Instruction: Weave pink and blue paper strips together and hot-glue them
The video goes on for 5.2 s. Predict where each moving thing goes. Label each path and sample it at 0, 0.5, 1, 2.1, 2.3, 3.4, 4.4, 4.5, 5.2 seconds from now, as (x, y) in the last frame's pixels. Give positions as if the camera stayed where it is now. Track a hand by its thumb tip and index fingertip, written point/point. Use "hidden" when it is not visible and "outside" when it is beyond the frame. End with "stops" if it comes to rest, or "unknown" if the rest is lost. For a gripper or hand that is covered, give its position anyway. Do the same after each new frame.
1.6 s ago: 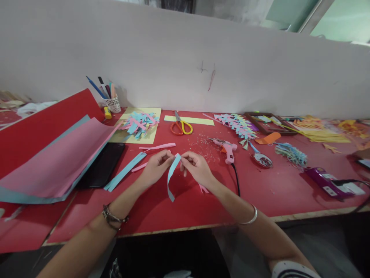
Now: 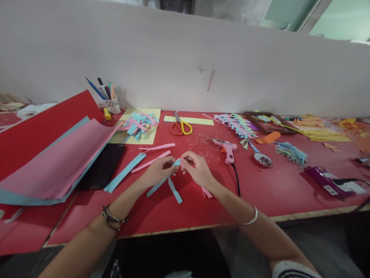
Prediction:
woven pink and blue paper strips: (175, 166) (181, 158) (179, 161) (155, 184) (150, 186) (144, 180) (148, 181) (148, 181) (145, 180)
blue paper strip: (127, 172) (127, 172) (127, 172) (127, 172) (127, 172) (160, 139) (179, 123) (178, 123) (183, 123)
left hand: (181, 167)/(178, 172) (181, 167)/(177, 163) (170, 176)/(161, 188) (154, 175)/(152, 188) (149, 178)/(146, 189) (143, 177)/(146, 180) (146, 177)/(150, 180) (146, 178)/(150, 181) (142, 175)/(147, 178)
right hand: (181, 160)/(182, 164) (186, 155)/(187, 158) (186, 153)/(188, 158) (157, 163)/(161, 166) (150, 156)/(149, 157) (171, 136)/(169, 131) (190, 121)/(191, 119) (189, 122)/(190, 121) (193, 126)/(193, 123)

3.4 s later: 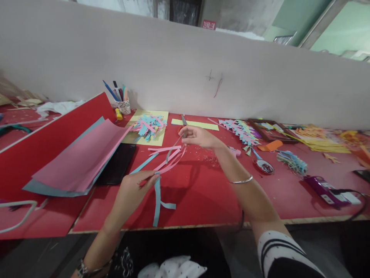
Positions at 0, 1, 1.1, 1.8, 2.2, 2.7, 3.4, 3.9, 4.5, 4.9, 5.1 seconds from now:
woven pink and blue paper strips: (158, 179) (162, 180) (162, 180) (160, 179) (162, 180) (163, 180) (164, 173) stops
blue paper strip: (175, 144) (198, 133) (197, 133) (202, 134) (193, 140) (195, 139) (190, 145) (190, 144) (185, 147) (180, 148) (174, 152)
left hand: (158, 176)/(159, 179) (161, 177)/(163, 180) (160, 177)/(162, 180) (158, 175)/(160, 177) (161, 175)/(162, 178) (165, 176)/(165, 179) (164, 170)/(167, 172) stops
right hand: (183, 141)/(181, 136) (204, 130)/(205, 128) (203, 131)/(204, 129) (207, 134)/(207, 132) (199, 138)/(197, 138) (195, 138)/(194, 135) (189, 146)/(184, 144) (188, 145)/(186, 139) (185, 149)/(187, 146) (182, 154)/(184, 155) (178, 160)/(178, 162)

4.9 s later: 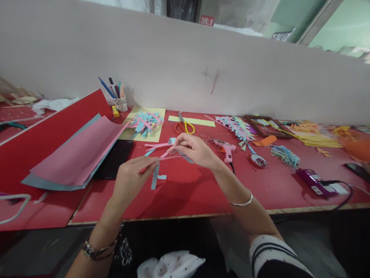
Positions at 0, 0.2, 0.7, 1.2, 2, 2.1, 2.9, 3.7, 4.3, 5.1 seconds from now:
woven pink and blue paper strips: (158, 164) (158, 164) (159, 164) (161, 163) (162, 162) (162, 163) (162, 166) (163, 171) (170, 174) (178, 158)
blue paper strip: (173, 141) (168, 145) (171, 156) (169, 164) hidden hidden hidden hidden hidden hidden
left hand: (157, 163)/(160, 166) (157, 162)/(159, 165) (156, 163)/(159, 165) (159, 159)/(161, 161) (162, 155)/(165, 157) (162, 156)/(164, 157) (164, 157)/(164, 162) (164, 159)/(164, 165) (171, 168)/(171, 172) (158, 187)/(148, 198)
right hand: (176, 147)/(178, 148) (172, 153)/(172, 155) (175, 149)/(173, 148) (176, 150)/(171, 154) (170, 150)/(171, 153) (170, 151)/(170, 154) (169, 154)/(167, 158) (170, 157)/(167, 161) (171, 158)/(173, 162) (186, 141)/(192, 150)

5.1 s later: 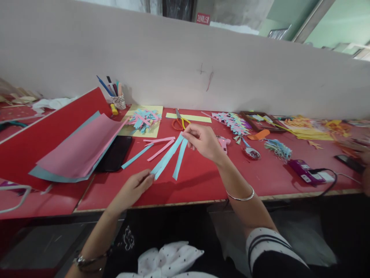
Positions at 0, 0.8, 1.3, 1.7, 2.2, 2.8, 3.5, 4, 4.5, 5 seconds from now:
woven pink and blue paper strips: (175, 148) (164, 163) (163, 162) (161, 167) (151, 173) (149, 171) (151, 170) (146, 161) stops
blue paper strip: (136, 156) (136, 156) (136, 156) (136, 156) (136, 156) (141, 154) (149, 141) (179, 106) (191, 130) (198, 126)
left hand: (156, 175)/(147, 186) (168, 158)/(167, 165) (169, 158)/(166, 164) (160, 159)/(161, 161) (150, 164)/(151, 168) (149, 161)/(149, 166) (148, 160)/(149, 162) (145, 153)/(145, 156) (146, 149)/(146, 153) (147, 150)/(147, 155)
right hand: (182, 133)/(187, 140) (163, 157)/(163, 156) (165, 152)/(169, 157) (161, 157)/(166, 163) (149, 149)/(145, 146) (150, 149)/(144, 147) (151, 136)/(151, 138) (184, 104)/(180, 104) (194, 132)/(191, 136) (203, 127)/(199, 131)

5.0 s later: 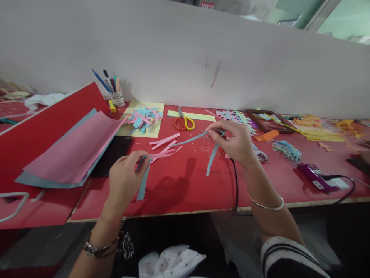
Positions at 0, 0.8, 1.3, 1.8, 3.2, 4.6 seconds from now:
woven pink and blue paper strips: (147, 166) (148, 166) (149, 160) (146, 167) (153, 165) (162, 166)
blue paper strip: (208, 134) (206, 138) (199, 141) (211, 141) (208, 146) (183, 180)
left hand: (147, 155)/(147, 160) (149, 155)/(148, 159) (152, 155)/(152, 159) (148, 153)/(147, 158) (156, 156)/(156, 159) (163, 154)/(164, 160)
right hand: (211, 131)/(207, 135) (204, 137)/(201, 140) (197, 137)/(193, 141) (207, 134)/(203, 139) (201, 139)/(198, 144) (182, 154)/(182, 157)

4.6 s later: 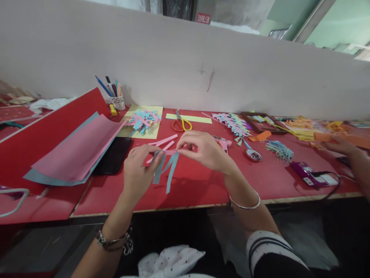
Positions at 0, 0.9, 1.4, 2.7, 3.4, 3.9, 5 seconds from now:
woven pink and blue paper strips: (160, 161) (163, 161) (165, 164) (178, 183) (174, 178) (172, 179) (182, 168)
left hand: (160, 151)/(161, 156) (165, 151)/(165, 155) (165, 152)/(165, 156) (171, 168)/(165, 177) (176, 165)/(174, 172) (178, 169)/(173, 175) (178, 189)/(178, 205)
right hand: (178, 150)/(178, 154) (174, 149)/(175, 153) (173, 152)/(172, 156) (178, 167)/(176, 171) (177, 159)/(176, 161) (174, 160)/(175, 163) (186, 149)/(185, 153)

